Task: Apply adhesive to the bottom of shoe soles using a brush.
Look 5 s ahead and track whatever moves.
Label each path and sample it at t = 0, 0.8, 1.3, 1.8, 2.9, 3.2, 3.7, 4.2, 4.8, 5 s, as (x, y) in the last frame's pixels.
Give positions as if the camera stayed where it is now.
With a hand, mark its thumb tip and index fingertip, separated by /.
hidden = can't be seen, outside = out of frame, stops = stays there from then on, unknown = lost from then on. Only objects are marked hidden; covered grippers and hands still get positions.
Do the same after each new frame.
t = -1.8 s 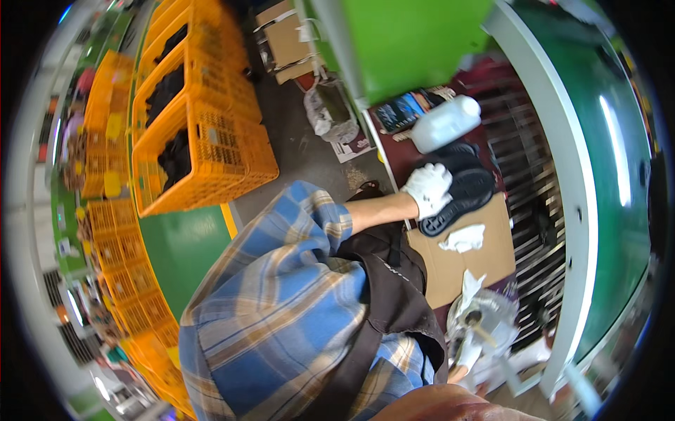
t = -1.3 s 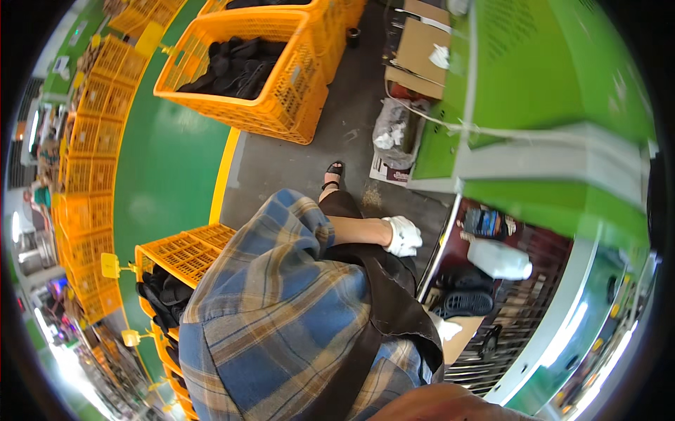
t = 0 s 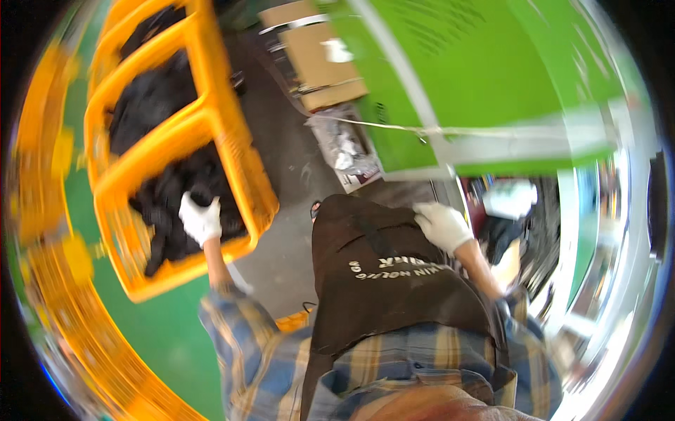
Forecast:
black rubber shoe sole: (200, 197) (556, 248) (587, 231) (587, 230) hidden hidden hidden hidden hidden hidden
black rubber shoe sole: (508, 237) (508, 237) (508, 237) (508, 237) (511, 227) (509, 225) (520, 226) (522, 249) (522, 278) (525, 283)
wooden-handled glue brush: (518, 309) (518, 309) (518, 309) (518, 309) (518, 309) (515, 311) (509, 312) (509, 313) (509, 317) (504, 317)
left hand: (216, 199)/(189, 193) (501, 263)/(519, 251) (506, 270)/(509, 262) (504, 281)/(505, 276) (503, 244)/(507, 219) (503, 240)/(507, 210) (520, 234)/(513, 224) (521, 248)/(521, 246) (529, 265)/(518, 278) (532, 267)/(525, 285)
right hand: (421, 218)/(418, 209) (553, 278)/(553, 269) (576, 247)/(581, 248) (580, 228)/(588, 235) (500, 303)/(499, 302) (509, 308)/(502, 313) (505, 306)/(502, 308) (505, 307)/(503, 308) (505, 311)/(504, 312) (499, 310)/(498, 310)

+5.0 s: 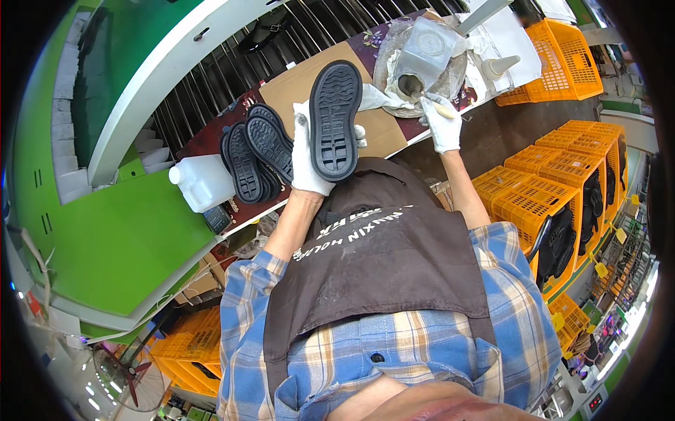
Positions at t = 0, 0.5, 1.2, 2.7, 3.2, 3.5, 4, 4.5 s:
black rubber shoe sole: (335, 120) (345, 117) (365, 128) (335, 133) (347, 170) (342, 180) (323, 141) (272, 130)
wooden-handled glue brush: (435, 104) (432, 115) (418, 107) (326, 176) (330, 172) (338, 178) (369, 124) (335, 140)
left hand: (296, 115)/(343, 109) (308, 112)/(350, 107) (321, 119)/(373, 123) (296, 108)/(327, 107) (328, 126)/(349, 133) (325, 143)/(342, 137) (293, 127)/(329, 129) (315, 136)/(326, 131)
right hand: (422, 103)/(424, 98) (427, 119)/(430, 111) (430, 114)/(422, 98) (354, 161)/(340, 151) (359, 153)/(346, 146) (371, 162)/(359, 151) (403, 115)/(391, 104) (347, 135)/(345, 121)

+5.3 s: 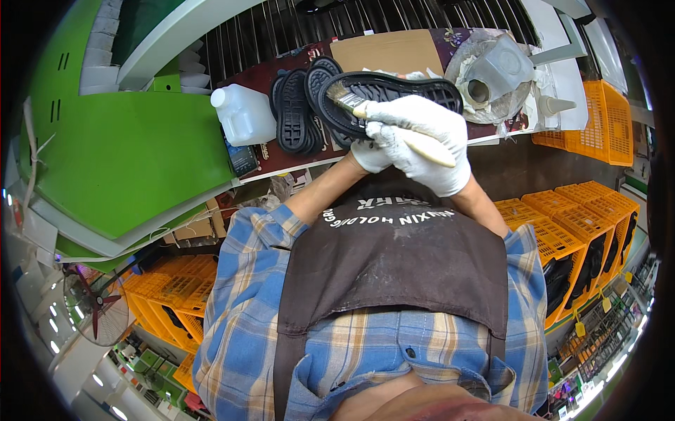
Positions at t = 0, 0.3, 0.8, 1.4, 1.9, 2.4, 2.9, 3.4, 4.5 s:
black rubber shoe sole: (388, 102) (402, 116) (396, 113) (378, 116) (389, 114) (377, 93) (361, 72) (337, 66) (373, 114)
wooden-handled glue brush: (385, 123) (394, 89) (424, 89) (457, 90) (443, 91) (431, 116) (436, 123) (446, 108) (427, 119)
left hand: (414, 144)/(422, 126) (423, 167)/(434, 139) (374, 102)/(407, 102) (356, 77)/(385, 80) (390, 107)/(387, 85) (381, 89)/(367, 61) (370, 84)/(364, 57) (373, 108)/(377, 65) (372, 88)/(382, 75)
right hand: (381, 127)/(375, 111) (416, 110)/(401, 96) (453, 103)/(435, 91) (460, 110)/(452, 102) (443, 93)/(436, 89) (435, 125)/(429, 116) (442, 137)/(437, 129) (449, 121)/(442, 109) (433, 127)/(426, 115)

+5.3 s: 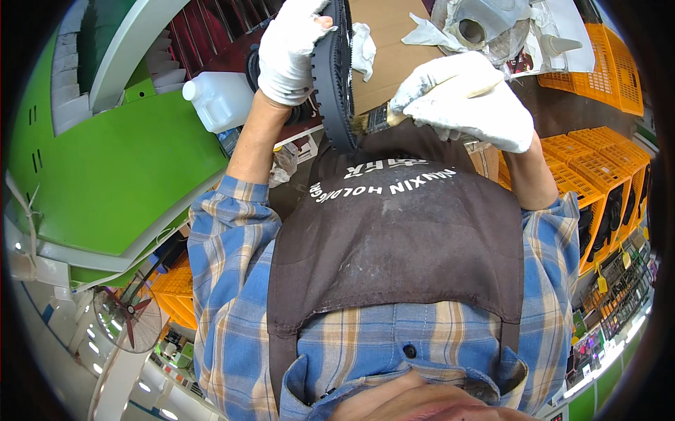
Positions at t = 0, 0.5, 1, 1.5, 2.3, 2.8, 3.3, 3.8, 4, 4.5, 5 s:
black rubber shoe sole: (334, 72) (322, 56) (337, 83) (344, 81) (348, 65) (344, 56) (368, 41) hidden hidden hidden hidden
black rubber shoe sole: (295, 47) (295, 47) (295, 47) (295, 47) (295, 47) (295, 47) (295, 47) (295, 47) (295, 47) (295, 47) (305, 61)
wooden-handled glue brush: (401, 112) (404, 58) (426, 64) (426, 47) (408, 61) (378, 89) (424, 45) (537, 65) (524, 62) (474, 47) (500, 54)
left hand: (311, 27)/outside (345, 54)/(339, 21) (295, 49)/(328, 52) (316, 55)/(347, 52) (318, 54)/(348, 45) (318, 50)/(355, 43) (330, 35)/(364, 31) unknown
right hand: (429, 103)/(410, 99) (453, 43)/(425, 42) (446, 79)/(416, 73) (421, 58)/(417, 53) (404, 67)/(394, 54) (403, 86)/(387, 79) (411, 67)/(401, 56) (548, 80)/(540, 61) (527, 74)/(531, 64) (491, 59)/(485, 46) (489, 49)/(491, 42)

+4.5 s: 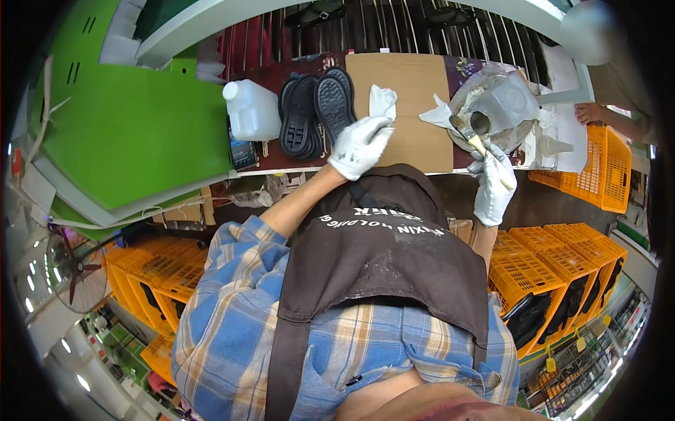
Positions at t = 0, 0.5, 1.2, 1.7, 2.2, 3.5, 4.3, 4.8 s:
black rubber shoe sole: (336, 106) (336, 110) (323, 118) (365, 104) (404, 118) (404, 118) (401, 171) (398, 145)
wooden-handled glue brush: (477, 143) (496, 153) (492, 141) (485, 155) (490, 157) (405, 155) (398, 169) (450, 156)
left hand: (391, 132)/(387, 122) (363, 148)/(335, 109) (320, 127)/(326, 120) (339, 99)/(371, 95) (369, 95)/(416, 112) (369, 76)/(421, 101) (409, 119)/(414, 134) (388, 105)/(409, 129)
right hand: (487, 156)/(486, 144) (488, 147)/(492, 141) (483, 136)/(487, 134) (480, 160)/(486, 156) (503, 178)/(504, 166) (428, 177)/(425, 157) (434, 174)/(427, 161) (483, 169)/(472, 157)

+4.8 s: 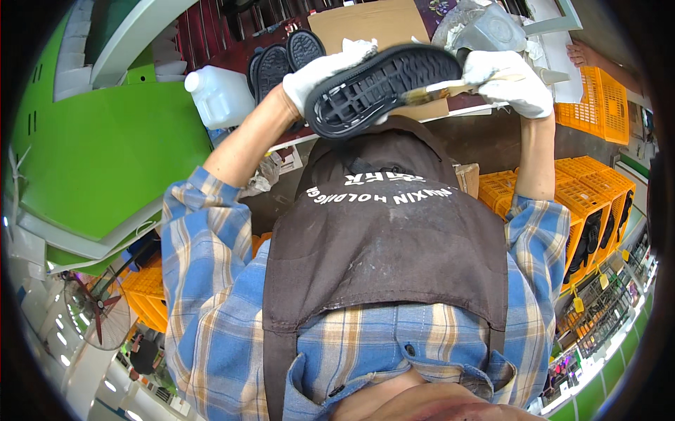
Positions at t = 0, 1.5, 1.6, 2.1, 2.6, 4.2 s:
black rubber shoe sole: (382, 88) (377, 61) (367, 67) (366, 74) (355, 78) (300, 21)
wooden-handled glue brush: (443, 89) (361, 65) (364, 54) (424, 51) (448, 52) (426, 58)
left hand: (361, 49)/(390, 70) (405, 115)/(413, 83) (407, 127)/(417, 97) (336, 48)/(378, 69) (331, 33)/(373, 54) (355, 62)/(348, 23)
right hand: (483, 97)/(468, 87) (378, 100)/(373, 81) (393, 85)/(383, 67) (452, 74)/(430, 59) (451, 72)/(436, 59) (428, 69)/(419, 55)

